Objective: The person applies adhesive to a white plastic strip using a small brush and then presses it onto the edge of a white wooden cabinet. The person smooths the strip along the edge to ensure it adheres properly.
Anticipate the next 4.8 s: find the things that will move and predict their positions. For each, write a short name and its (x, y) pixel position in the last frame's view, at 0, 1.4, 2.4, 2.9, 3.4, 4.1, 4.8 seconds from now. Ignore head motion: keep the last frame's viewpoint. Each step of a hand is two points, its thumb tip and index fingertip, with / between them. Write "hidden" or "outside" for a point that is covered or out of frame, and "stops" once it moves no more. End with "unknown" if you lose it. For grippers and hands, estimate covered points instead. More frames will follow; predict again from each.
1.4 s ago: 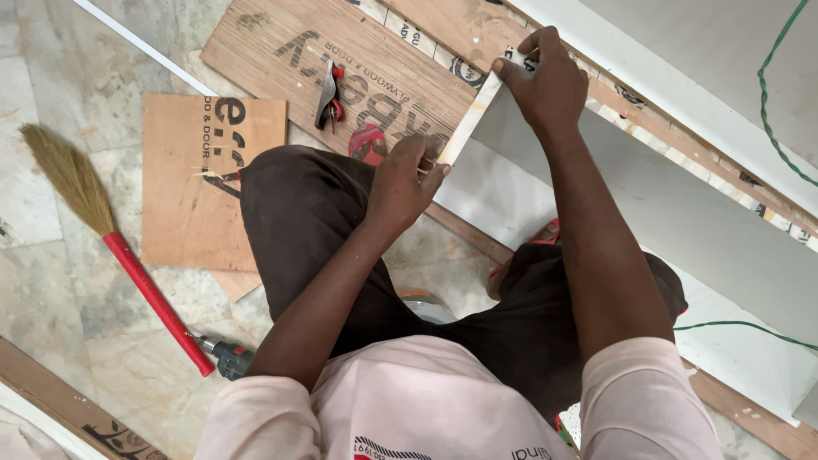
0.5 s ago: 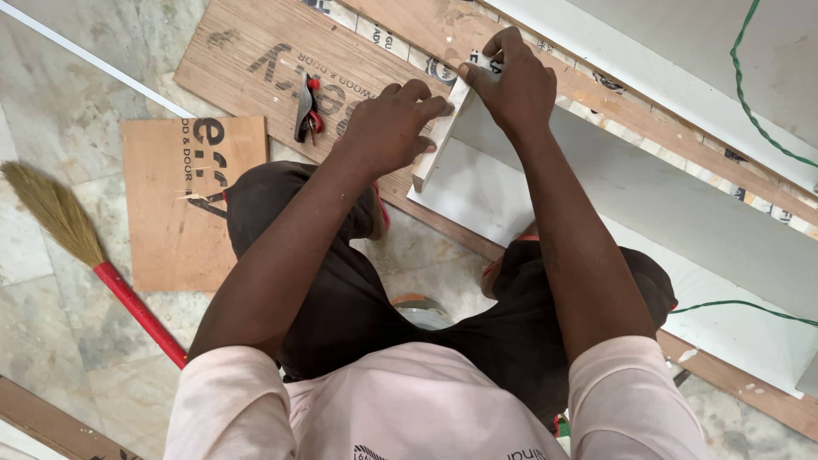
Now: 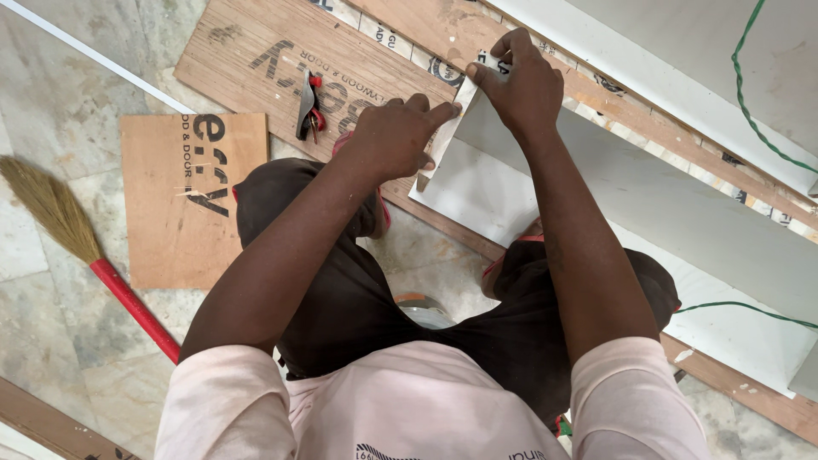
short white-edged cabinet panel: (447, 125) (452, 115) (444, 114) (443, 109) (443, 109) (453, 99) (456, 100)
left hand: (431, 169)/(456, 108) (428, 165)/(452, 100) (415, 170)/(455, 75) (414, 160)/(455, 65) (417, 159)/(455, 63) (416, 147)/(447, 61) (419, 151)/(448, 81)
right hand: (466, 71)/(501, 56) (518, 64)/(514, 54) (480, 126)/(475, 101) (447, 172)/(437, 152) (444, 186)/(429, 160) (427, 209)/(435, 166) (428, 197)/(437, 161)

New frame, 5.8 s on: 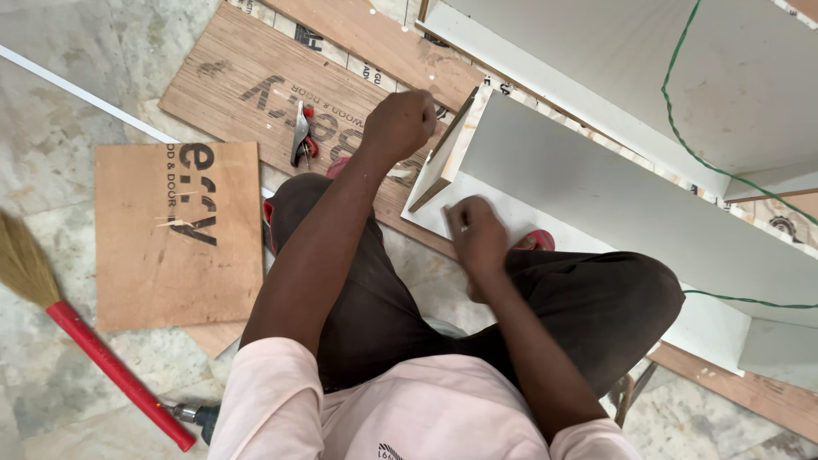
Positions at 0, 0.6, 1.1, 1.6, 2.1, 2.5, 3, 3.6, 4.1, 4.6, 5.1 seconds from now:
short white-edged cabinet panel: (467, 133) (469, 150) (466, 150) (465, 149) (465, 146) (467, 140) (465, 140) (467, 141) stops
left hand: (441, 131)/(431, 118) (477, 107)/(479, 97) (469, 106)/(478, 100) (467, 111)/(474, 111) (449, 142)/(457, 143) (432, 174)/(443, 174) (431, 208)/(434, 188) (446, 225)/(440, 189) (458, 221)/(440, 186) (470, 220)/(444, 185) (465, 215)/(441, 184)
right hand: (448, 208)/(462, 210) (496, 134)/(488, 110) (495, 135)/(485, 105) (495, 132)/(486, 102) (497, 127)/(488, 99) (501, 123)/(491, 95) stops

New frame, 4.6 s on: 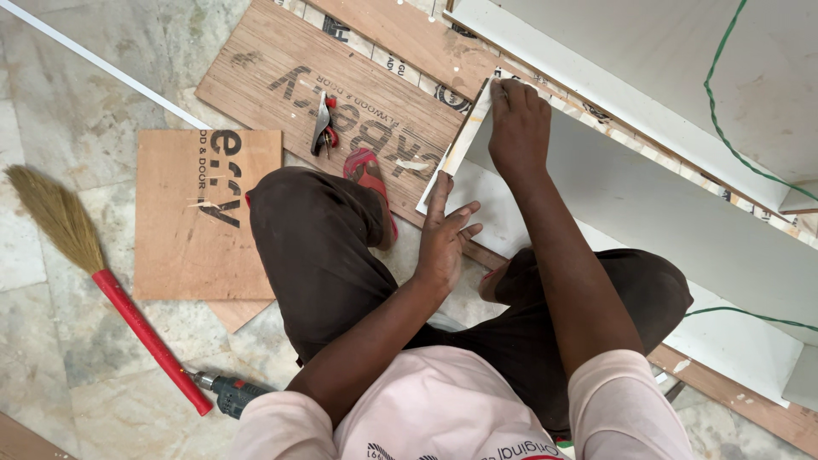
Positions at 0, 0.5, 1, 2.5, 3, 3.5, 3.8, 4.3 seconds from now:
left hand: (465, 212)/(443, 175) (460, 206)/(441, 175) (440, 194)/(426, 164) (468, 123)/(453, 92) (459, 118)/(450, 90) (526, 166)/(537, 151) (567, 241)/(576, 186) (579, 235)/(595, 161)
right hand: (504, 113)/(497, 83) (505, 114)/(496, 81) (512, 108)/(497, 77) (500, 89)/(508, 54) (535, 63)/(534, 70) (588, 107)/(555, 81) (670, 128)/(611, 78) (620, 203)/(590, 139)

